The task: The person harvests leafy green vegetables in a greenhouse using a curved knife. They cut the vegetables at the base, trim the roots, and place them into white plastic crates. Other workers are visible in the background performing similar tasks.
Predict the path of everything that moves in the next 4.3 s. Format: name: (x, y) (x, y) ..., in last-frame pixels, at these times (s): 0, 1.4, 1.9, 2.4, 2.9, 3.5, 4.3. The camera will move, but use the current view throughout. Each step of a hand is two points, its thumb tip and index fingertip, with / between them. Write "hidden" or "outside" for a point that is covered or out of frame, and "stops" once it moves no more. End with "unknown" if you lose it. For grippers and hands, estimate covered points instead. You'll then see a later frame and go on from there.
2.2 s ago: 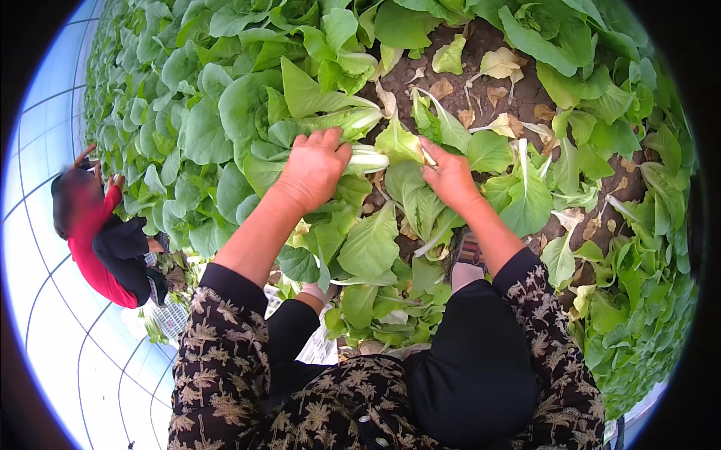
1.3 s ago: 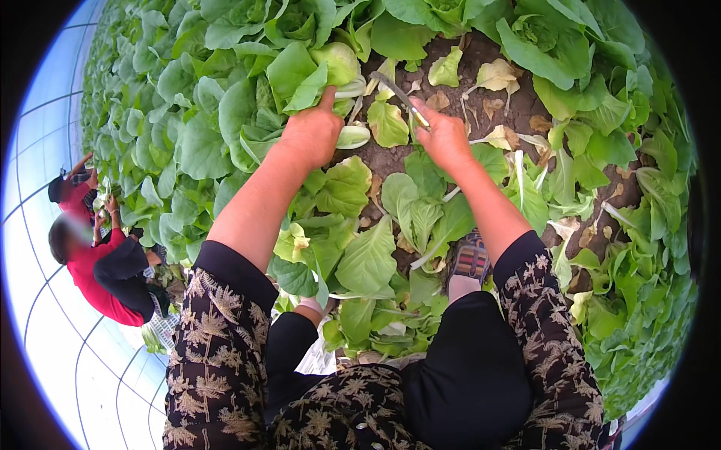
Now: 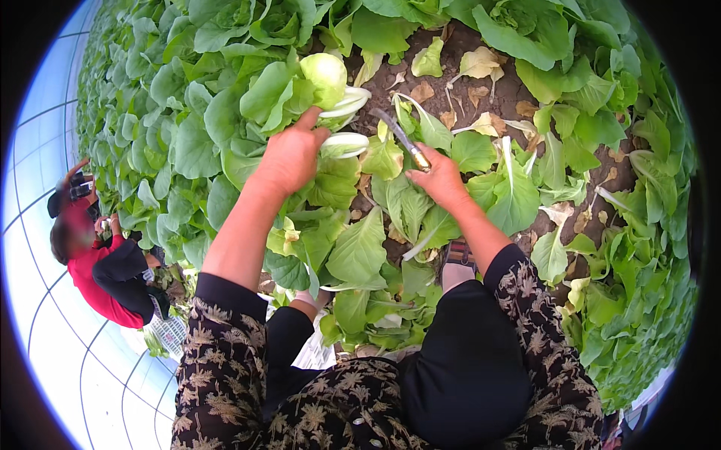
curved harvesting knife: (402, 137) (438, 107) (444, 125) (405, 165) (135, 357) (158, 444) (167, 394)
large bunch of white-stemmed greens: (302, 133) (369, 246) (365, 265) (364, 340) (303, 400) (272, 440) (276, 387)
left hand: (304, 156)/(321, 139) (324, 268)/(322, 215) (325, 277)/(330, 242) (320, 358)/(323, 308) (279, 430)/(249, 387) outside/(206, 440) (278, 386)/(249, 373)
right hand: (407, 174)/(415, 144) (434, 159)/(408, 125) (433, 214)/(431, 162) (437, 234)/(430, 182) (252, 388)/(221, 336) (195, 420)/(188, 394) (197, 401)/(192, 383)

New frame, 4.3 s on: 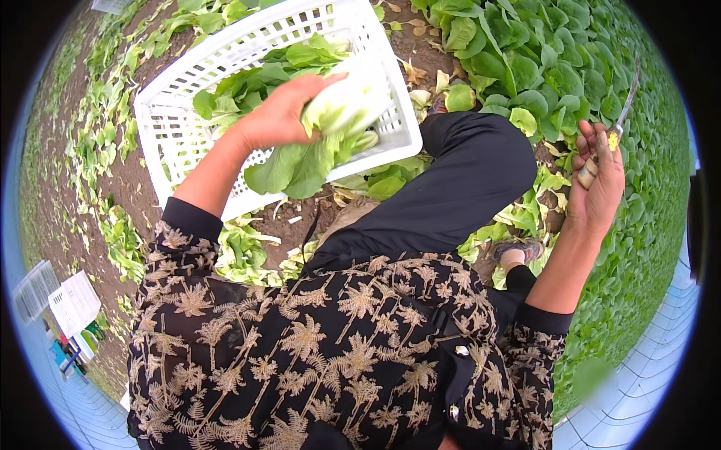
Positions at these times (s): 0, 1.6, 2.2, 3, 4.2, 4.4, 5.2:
curved harvesting knife: (622, 118) hidden (491, 177) (474, 192) (487, 174) (484, 177) (493, 164)
small bunch of white-stemmed greens: hidden hidden (478, 138) (475, 143) (460, 143) (460, 145) (480, 146)
left hand: (318, 129)/(343, 73) (514, 189)/(512, 183) (486, 152)/(484, 148) (479, 157)/(482, 155) (461, 159)/(460, 160) (461, 162)/(461, 163) (484, 161)/(484, 158)
right hand: (607, 137)/(600, 125) (481, 198)/(492, 180) (483, 207)/(493, 183) (471, 218)/(480, 195) (487, 203)/(491, 180) (484, 208)/(487, 187) (483, 189)/(491, 169)

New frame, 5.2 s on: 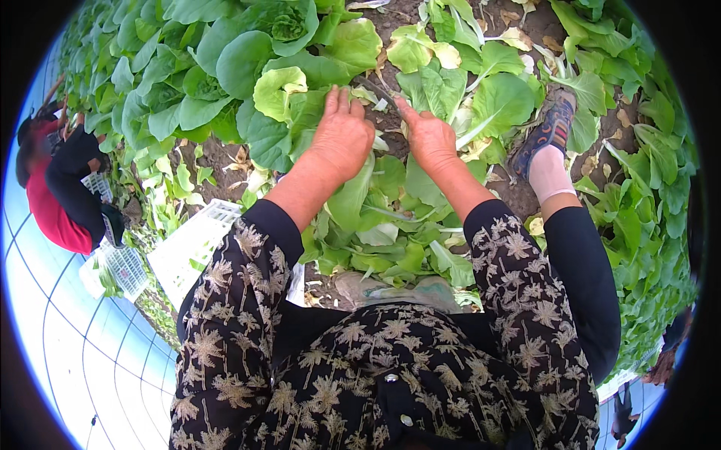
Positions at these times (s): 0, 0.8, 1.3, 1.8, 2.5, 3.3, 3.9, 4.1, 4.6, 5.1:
curved harvesting knife: (391, 94) (373, 111) (368, 110) (424, 78) (416, 72) (394, 150) (403, 154) (402, 155) (405, 170) (423, 61)
small bunch of white-stemmed greens: (330, 137) (316, 131) (313, 138) (347, 133) (381, 175) (429, 250) (356, 212) (350, 202) (355, 205) (389, 205)
left hand: (355, 138)/(356, 129) (331, 140)/(335, 130) (321, 149)/(330, 135) (347, 159)/(367, 131) (383, 199)/(375, 125) (427, 256)/(427, 214) (357, 219)/(355, 192) (354, 215)/(348, 185) (354, 213)/(352, 180) (373, 218)/(382, 167)
right hand: (418, 129)/(397, 101) (399, 146)/(386, 115) (396, 142)/(380, 114) (421, 121)/(425, 100) (413, 144)/(406, 110) (428, 160)/(407, 140) (433, 170)/(409, 147) (430, 171)/(405, 150) (432, 192)/(415, 169) (425, 114)/(420, 91)

